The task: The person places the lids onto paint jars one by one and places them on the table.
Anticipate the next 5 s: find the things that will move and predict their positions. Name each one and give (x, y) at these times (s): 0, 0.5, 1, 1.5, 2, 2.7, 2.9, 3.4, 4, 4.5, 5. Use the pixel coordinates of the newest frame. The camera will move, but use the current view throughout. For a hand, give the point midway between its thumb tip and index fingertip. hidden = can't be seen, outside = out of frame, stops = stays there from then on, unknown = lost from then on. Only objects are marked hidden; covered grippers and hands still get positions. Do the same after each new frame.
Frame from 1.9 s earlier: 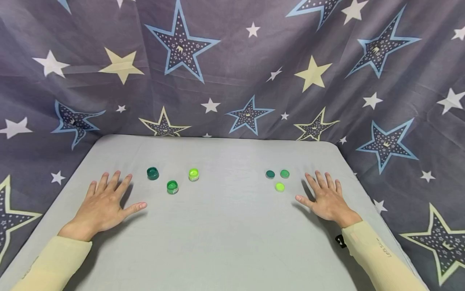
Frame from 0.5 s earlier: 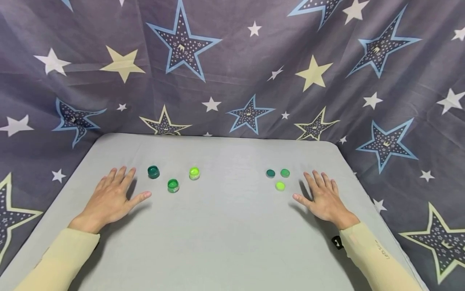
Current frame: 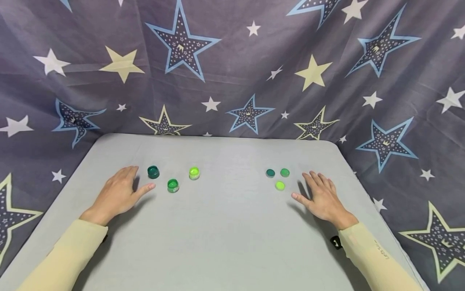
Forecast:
dark green paint jar: (153, 172) (153, 172) (153, 172) (153, 171) (153, 171) (155, 171) (160, 171) (170, 173) (184, 180) (193, 186) (201, 190)
left hand: (141, 175) (145, 171) (149, 169) (151, 171) (150, 173) (154, 172) (159, 173) (169, 175) (183, 181) (192, 187) (199, 193)

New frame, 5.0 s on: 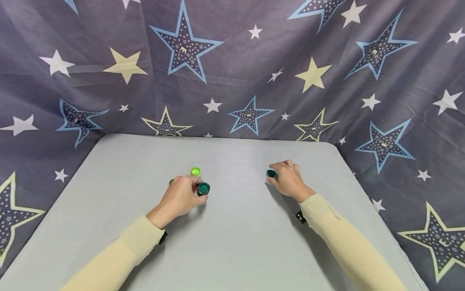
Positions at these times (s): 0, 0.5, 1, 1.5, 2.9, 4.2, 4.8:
dark green paint jar: (203, 189) (206, 191) (209, 191) (210, 194) (214, 198) (218, 204) (218, 206)
dark green jar lid: (271, 173) (270, 173) (270, 172) (270, 172) (256, 182) (244, 193) (240, 197)
left hand: (201, 192) (205, 195) (207, 195) (208, 197) (212, 203) (214, 208) (215, 210)
right hand: (262, 172) (262, 172) (262, 172) (261, 172) (248, 182) (236, 193) (231, 196)

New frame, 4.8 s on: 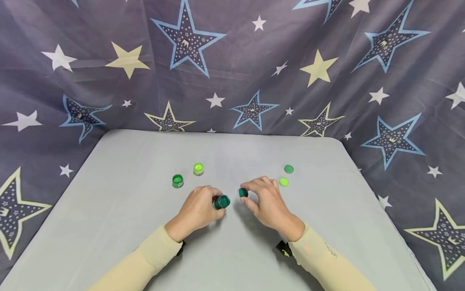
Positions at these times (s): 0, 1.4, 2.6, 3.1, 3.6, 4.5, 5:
dark green jar lid: (243, 192) (231, 203) (228, 206) stops
right hand: (235, 192) (224, 203) (221, 206) stops

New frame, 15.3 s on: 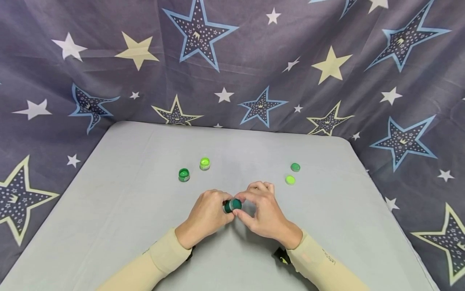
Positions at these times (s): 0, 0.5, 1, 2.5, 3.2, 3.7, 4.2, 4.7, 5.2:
dark green paint jar: (228, 207) (228, 205) (227, 200) (182, 167) (167, 163) (166, 167) (168, 169) (168, 169) hidden
dark green jar lid: (235, 205) (235, 202) (232, 196) (183, 163) (168, 159) (166, 163) stops
left hand: (229, 209) (229, 207) (226, 200) (181, 166) (165, 164) (162, 168) (160, 163) (171, 167) (177, 172)
right hand: (228, 205) (230, 198) (238, 190) (251, 190) (257, 191) (259, 191) unknown

